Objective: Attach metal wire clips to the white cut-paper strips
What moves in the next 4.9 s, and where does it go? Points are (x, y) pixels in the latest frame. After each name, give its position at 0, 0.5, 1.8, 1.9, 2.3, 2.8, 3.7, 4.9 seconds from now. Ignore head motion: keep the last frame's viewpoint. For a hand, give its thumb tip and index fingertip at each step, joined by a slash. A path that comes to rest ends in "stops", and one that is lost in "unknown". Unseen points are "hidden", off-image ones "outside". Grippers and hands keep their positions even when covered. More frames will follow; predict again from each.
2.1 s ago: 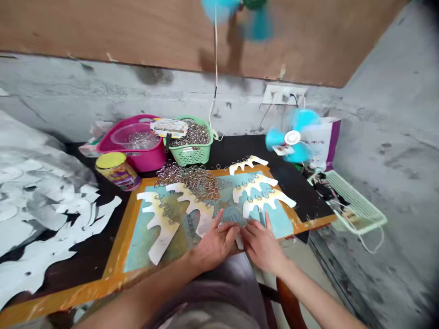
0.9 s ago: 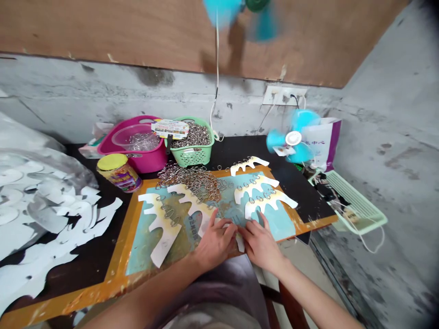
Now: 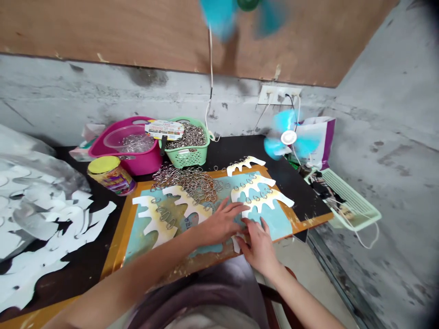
left hand: (239, 232)/(240, 234) (239, 234)/(237, 236) (239, 232)/(240, 234) (236, 230)/(243, 231) (241, 233)/(238, 235) (234, 232)/(233, 235) (236, 234)/(237, 237) (232, 248)/(237, 240)
right hand: (242, 236)/(240, 222) (247, 237)/(247, 225) (247, 249)/(238, 238) (247, 249)/(236, 237) (247, 250)/(235, 238) (244, 240)/(235, 225) (246, 240)/(240, 240) (247, 232)/(245, 227)

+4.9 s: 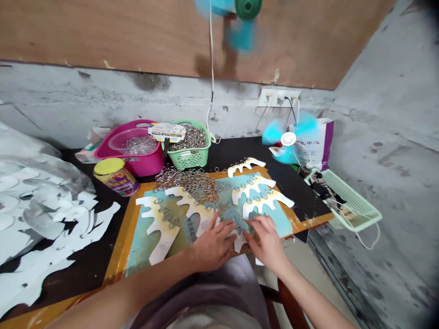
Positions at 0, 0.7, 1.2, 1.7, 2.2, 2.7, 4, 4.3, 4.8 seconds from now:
white cut-paper strip with metal rings: (239, 239) (243, 253) (243, 253) (236, 243) (219, 231) (221, 232) (225, 234) (224, 241) (221, 230)
left hand: (234, 247)/(238, 240) (240, 249)/(234, 252) (240, 249)/(240, 253) (228, 223)/(236, 222) (232, 236)/(224, 250) (233, 244)/(228, 248) (225, 234)/(218, 251) (226, 237)/(217, 254) (221, 241)/(214, 257)
right hand: (249, 232)/(246, 227) (244, 248)/(254, 253) (242, 255)/(243, 254) (239, 240)/(242, 247) (235, 242)/(238, 247) (240, 236)/(233, 239) (237, 229)/(244, 206) (227, 233)/(230, 237) (227, 238)/(229, 242)

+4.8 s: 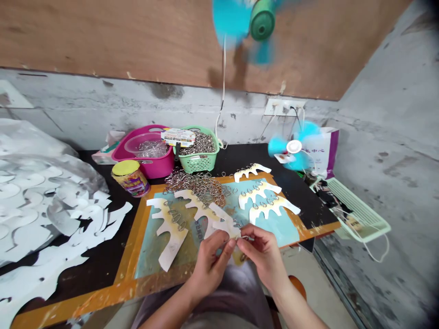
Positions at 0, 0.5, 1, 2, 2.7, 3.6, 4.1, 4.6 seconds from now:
left hand: (232, 243)/(224, 258) (237, 238)/(229, 253) (232, 234)/(224, 248) (233, 239)/(229, 244) (243, 249)/(242, 240) (238, 240)/(235, 232) (239, 240)/(232, 235) (239, 239)/(236, 235)
right hand: (239, 240)/(240, 244) (240, 238)/(242, 246) (243, 230)/(242, 239) (244, 225)/(241, 240) (244, 227)/(242, 237) (250, 227)/(251, 228) (247, 240)/(244, 241) (251, 230)/(250, 228)

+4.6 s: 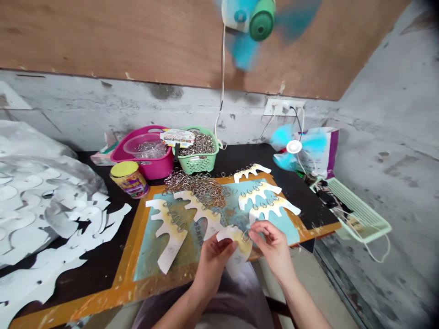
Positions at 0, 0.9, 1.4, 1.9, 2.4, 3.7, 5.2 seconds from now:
white cut-paper strip with metal rings: (237, 239) (236, 237) (254, 242) (256, 244) (259, 242) (258, 246) (261, 245)
left hand: (239, 241)/(235, 237) (241, 244)/(238, 234) (252, 243)/(259, 236) (254, 236)/(261, 230) (256, 236)/(258, 241) (256, 238)/(257, 242) (257, 240)/(258, 244)
right hand: (251, 231)/(250, 229) (248, 238)/(248, 241) (258, 233)/(256, 236) (261, 235)/(259, 239) (267, 238)/(258, 233) (266, 242)/(262, 246) (267, 240)/(260, 239)

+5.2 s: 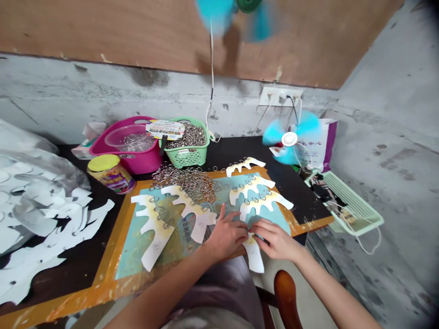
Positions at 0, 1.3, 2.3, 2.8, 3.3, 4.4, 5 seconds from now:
white cut-paper strip with metal rings: (249, 241) (247, 241) (247, 239) (272, 225) (296, 209) stops
white cut-paper strip with metal rings: (266, 200) (266, 200) (266, 200) (266, 200) hidden (226, 229) (220, 226)
left hand: (246, 236)/(247, 239) (245, 231)/(250, 231) (242, 255)/(245, 245) (236, 235)/(242, 222) unknown
right hand: (255, 236)/(249, 236) (260, 245)/(253, 232) (264, 242)/(262, 230) (294, 216)/(296, 197) (314, 202)/(316, 192) (232, 220)/(227, 220) (223, 220)/(217, 218)

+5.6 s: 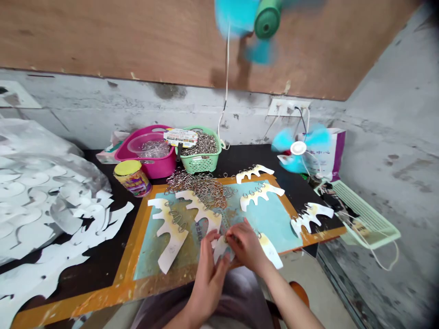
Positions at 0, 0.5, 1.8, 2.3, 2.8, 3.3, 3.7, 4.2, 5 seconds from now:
left hand: (223, 251)/(222, 236) (218, 246)/(228, 232) (224, 252)/(230, 249) (222, 241)/(233, 236) (220, 255)/(223, 254) (222, 256)/(226, 253) (221, 272)/(226, 256) (220, 271)/(226, 252) (222, 269)/(224, 251)
right hand: (229, 236)/(226, 240) (231, 249)/(226, 250) (237, 254)/(227, 245) (236, 256)/(228, 238) (233, 260)/(222, 251) (231, 262)/(223, 254) (230, 252)/(218, 239) (230, 253)/(220, 241) (231, 246)/(224, 241)

